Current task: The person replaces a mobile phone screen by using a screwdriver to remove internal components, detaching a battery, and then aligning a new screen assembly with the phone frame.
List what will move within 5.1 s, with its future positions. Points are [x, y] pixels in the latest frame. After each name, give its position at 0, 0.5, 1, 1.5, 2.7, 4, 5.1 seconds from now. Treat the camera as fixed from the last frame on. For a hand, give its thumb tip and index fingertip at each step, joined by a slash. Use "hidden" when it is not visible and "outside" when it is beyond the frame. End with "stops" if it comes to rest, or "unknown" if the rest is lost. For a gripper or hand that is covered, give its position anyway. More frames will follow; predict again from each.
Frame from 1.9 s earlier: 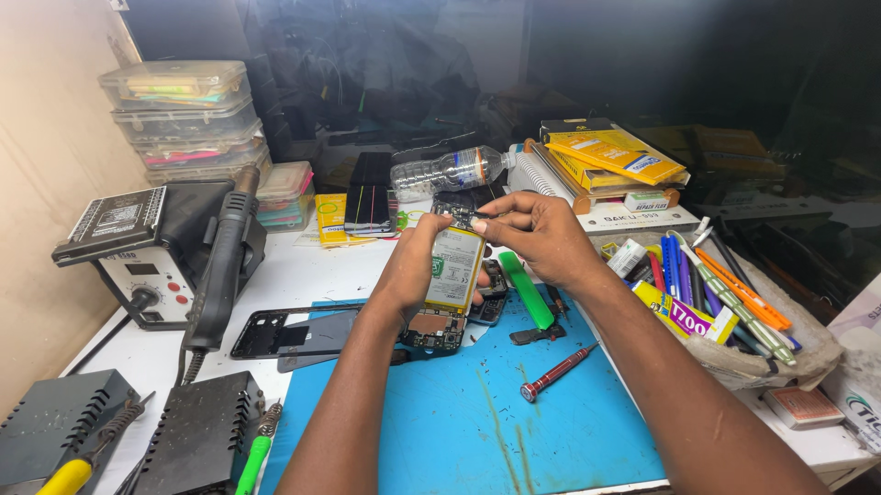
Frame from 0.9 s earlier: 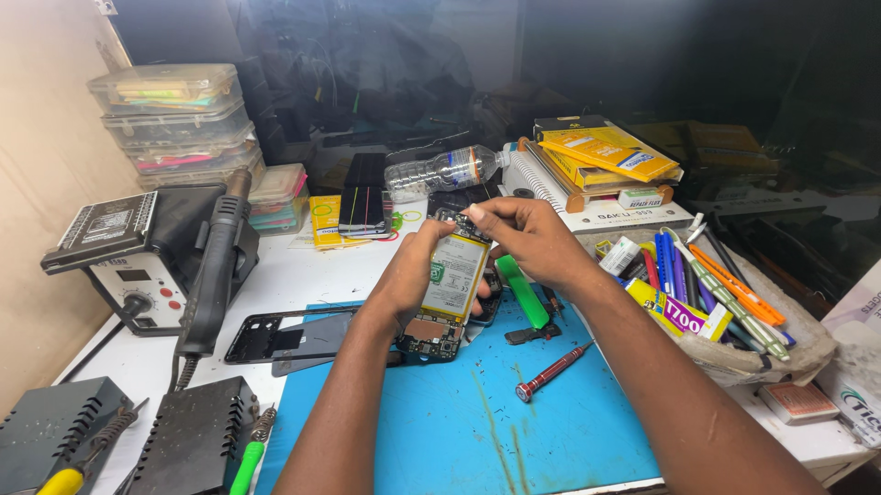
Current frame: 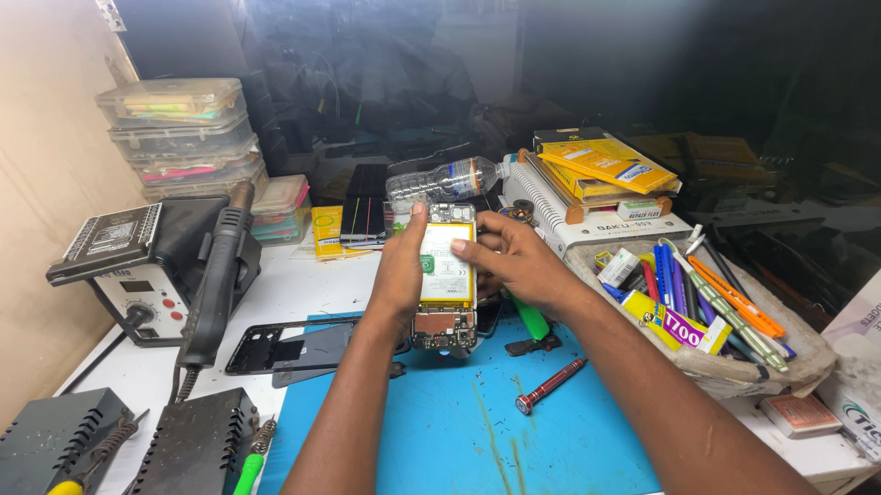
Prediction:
opened smartphone with yellow-edged battery and new screen: [446, 275] [451, 258] [454, 260] [452, 269] [455, 266] [464, 268] [443, 281]
left hand: [417, 208]/[455, 228] [427, 213]/[437, 208] [429, 207]/[437, 217] [424, 212]/[428, 211] [430, 213]/[437, 209] [451, 223]/[448, 207] [447, 234]/[443, 210]
right hand: [457, 246]/[451, 241] [465, 232]/[462, 225] [465, 235]/[458, 220] [458, 244]/[453, 227] [458, 242]/[452, 228] [480, 216]/[472, 239] [472, 245]/[469, 229]

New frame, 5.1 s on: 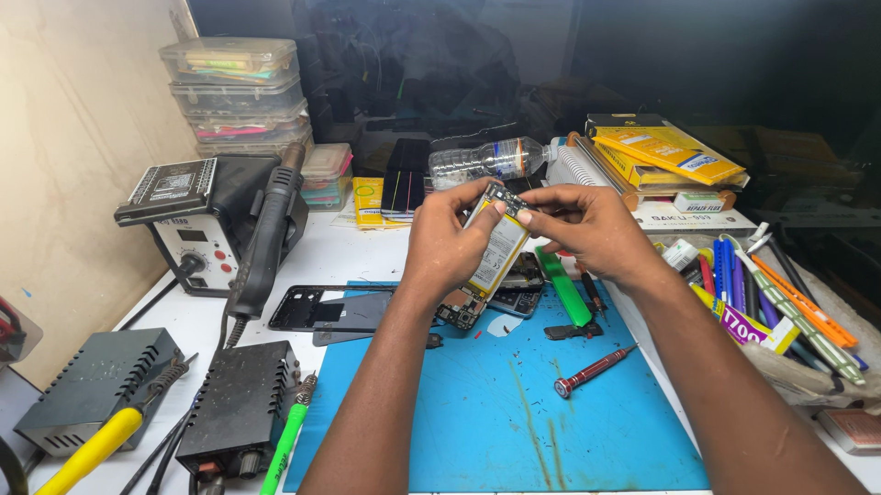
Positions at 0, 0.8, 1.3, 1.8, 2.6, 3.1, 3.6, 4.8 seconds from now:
opened smartphone with yellow-edged battery and new screen: [489, 256] [486, 258] [486, 255] [492, 244] [496, 240] [513, 239] stops
left hand: [498, 208]/[494, 184] [497, 205]/[494, 184] [495, 201]/[489, 183] [496, 192]/[483, 181] [491, 185]/[479, 180] [468, 172]/[494, 172] [485, 187]/[492, 171] [486, 185]/[494, 176]
right hand: [523, 221]/[519, 205] [522, 210]/[514, 203] [519, 212]/[517, 191] [504, 230]/[505, 194] [500, 232]/[507, 185] [520, 219]/[518, 183] [518, 219]/[521, 181] [519, 218]/[526, 180]

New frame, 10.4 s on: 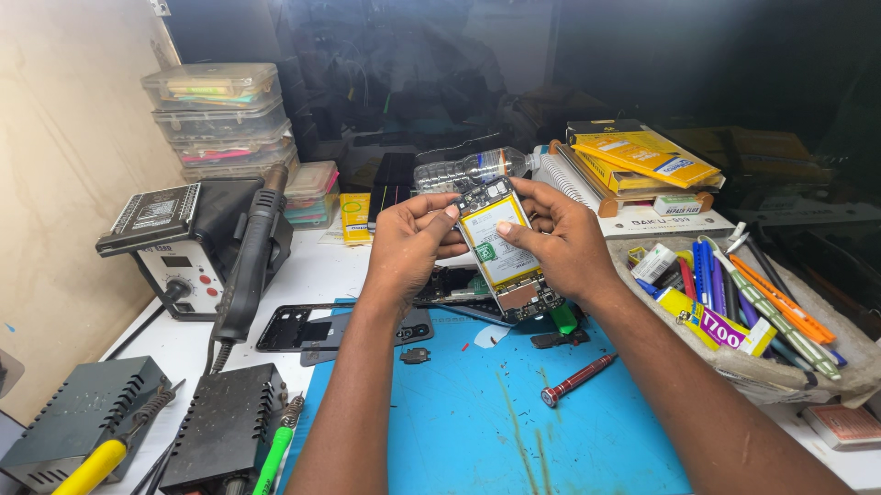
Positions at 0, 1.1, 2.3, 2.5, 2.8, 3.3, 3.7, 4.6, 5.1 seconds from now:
opened smartphone with yellow-edged battery and new screen: [504, 249] [510, 208] [397, 245] [398, 242] [401, 244] [403, 246] [400, 239] [394, 211] [392, 214]
left hand: [455, 209]/[460, 198] [493, 247]/[485, 235] [317, 213]/[398, 209] [325, 214]/[404, 208] [328, 214]/[406, 207] [332, 215]/[409, 206] [322, 201]/[407, 194] [308, 175]/[351, 127] [311, 176]/[354, 132]
right hand: [501, 228]/[509, 183] [531, 195]/[557, 170] [457, 266]/[445, 241] [460, 262]/[447, 245] [460, 263]/[450, 246] [464, 267]/[455, 252] [464, 272]/[455, 246] [464, 257]/[456, 234] [469, 247]/[453, 237]

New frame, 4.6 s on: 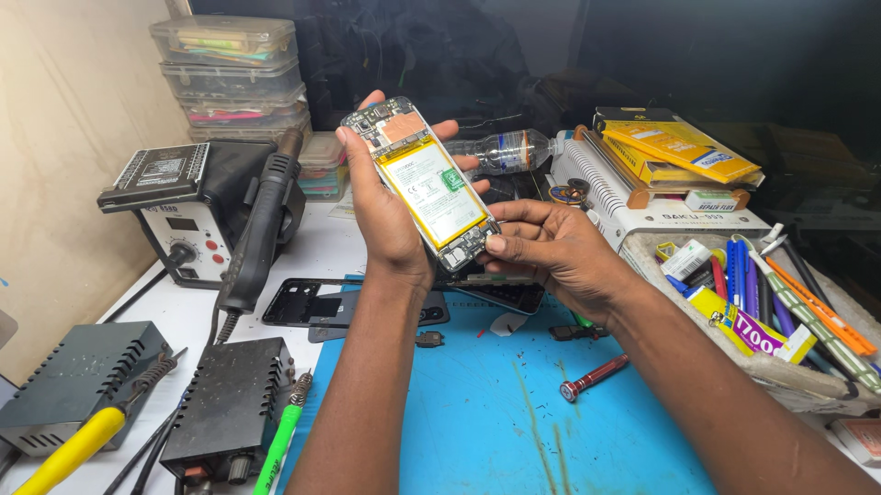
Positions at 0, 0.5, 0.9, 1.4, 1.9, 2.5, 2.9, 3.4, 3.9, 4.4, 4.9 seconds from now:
opened smartphone with yellow-edged battery and new screen: [424, 186] [421, 188] [421, 186] [421, 185] [423, 186] [424, 188] [439, 202] [495, 237] [497, 243] stops
left hand: [337, 137]/[384, 90] [338, 140]/[387, 95] [337, 138]/[386, 91] [337, 138]/[387, 87] [340, 138]/[390, 89] [341, 138]/[392, 91] [373, 136]/[454, 133] [470, 158]/[529, 195] [483, 162]/[535, 203] [474, 159]/[540, 190] [477, 162]/[547, 195]
right hand: [495, 240]/[485, 216] [501, 230]/[482, 219] [500, 226]/[481, 217] [502, 224]/[485, 217] [502, 222]/[481, 220] [499, 227]/[480, 223] [514, 219]/[501, 203] [524, 216]/[524, 208] [526, 217]/[530, 212] [533, 200]/[527, 178] [529, 205]/[525, 185]

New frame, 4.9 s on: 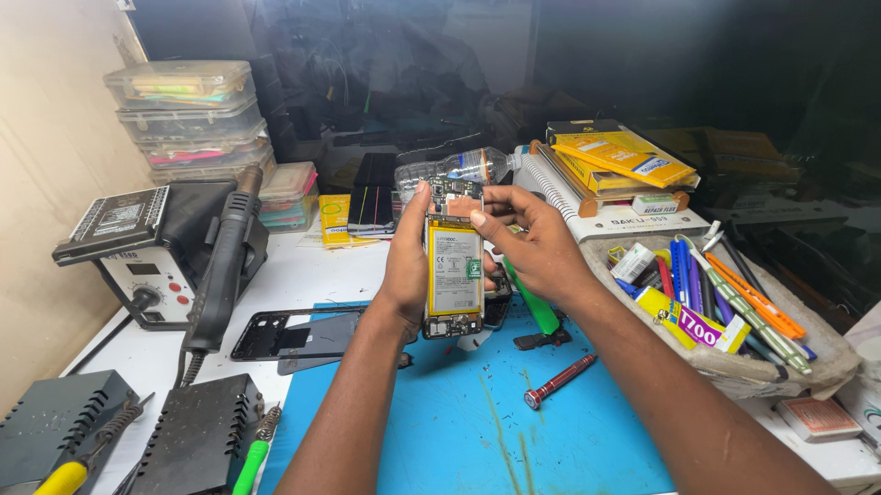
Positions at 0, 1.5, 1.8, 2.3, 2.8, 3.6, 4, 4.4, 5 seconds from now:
opened smartphone with yellow-edged battery and new screen: [454, 261] [434, 259] [432, 260] [430, 263] stops
left hand: [420, 186]/[492, 211] [436, 195]/[438, 202] [432, 194]/[435, 203] [431, 195]/[437, 204] [432, 198]/[435, 205] [435, 201]/[437, 210] stops
right hand: [475, 222]/[473, 202] [457, 243]/[441, 221] [458, 250]/[439, 221] [454, 249]/[438, 224] stops

